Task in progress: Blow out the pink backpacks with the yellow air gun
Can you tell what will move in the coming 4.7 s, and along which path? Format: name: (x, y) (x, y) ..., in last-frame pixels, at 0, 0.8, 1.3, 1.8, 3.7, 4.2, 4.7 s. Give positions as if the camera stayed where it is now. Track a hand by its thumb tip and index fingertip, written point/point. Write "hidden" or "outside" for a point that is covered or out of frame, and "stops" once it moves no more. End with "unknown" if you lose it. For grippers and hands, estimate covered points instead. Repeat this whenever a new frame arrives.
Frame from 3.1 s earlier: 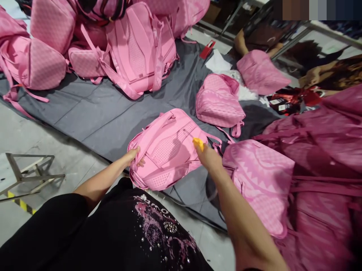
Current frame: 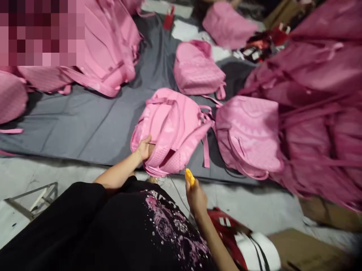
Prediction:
yellow air gun: (190, 178) (173, 201) (181, 199) (190, 197) hidden hidden hidden
pink patterned backpack: (170, 132) (173, 134) (175, 140) (199, 123) (175, 125) (165, 115) (165, 115)
left hand: (154, 136)/(167, 144) (160, 173)/(165, 157) (174, 170)/(184, 166) (178, 148)/(180, 144) (190, 128)/(181, 127) (181, 119)/(169, 127) (175, 106)/(164, 115)
right hand: (188, 184)/(191, 186) (172, 204)/(173, 205) unknown

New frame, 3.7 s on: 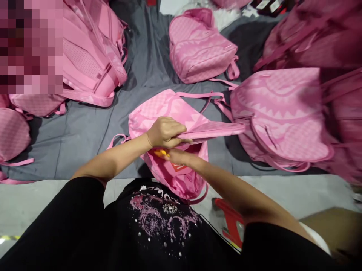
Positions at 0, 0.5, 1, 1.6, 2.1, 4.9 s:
yellow air gun: hidden hidden hidden (196, 161) (181, 155) hidden
pink patterned backpack: (170, 135) (146, 120) (145, 118) (195, 114) (221, 119) hidden
left hand: (189, 138)/(179, 135) (175, 131)/(162, 140) (165, 111)/(156, 123) (189, 118)/(174, 123) (208, 132)/(189, 127) (53, 58)/(38, 53)

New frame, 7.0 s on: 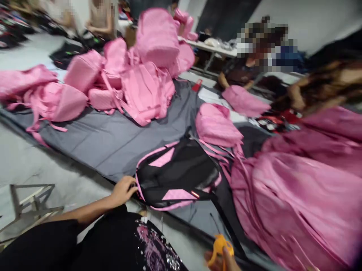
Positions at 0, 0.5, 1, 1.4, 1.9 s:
yellow air gun: hidden hidden hidden (232, 205) (242, 245)
black and pink backpack with red lining: (178, 175) (186, 176) (183, 185) stops
left hand: (140, 183)/(140, 181) (170, 176)/(170, 166) (151, 169)/(153, 173) (177, 217)/(184, 198) (169, 189)/(171, 191)

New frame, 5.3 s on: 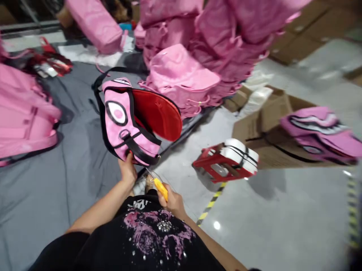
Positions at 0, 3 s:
yellow air gun: (161, 187) (150, 149)
right hand: (158, 191)/(157, 185) (151, 145)/(150, 155)

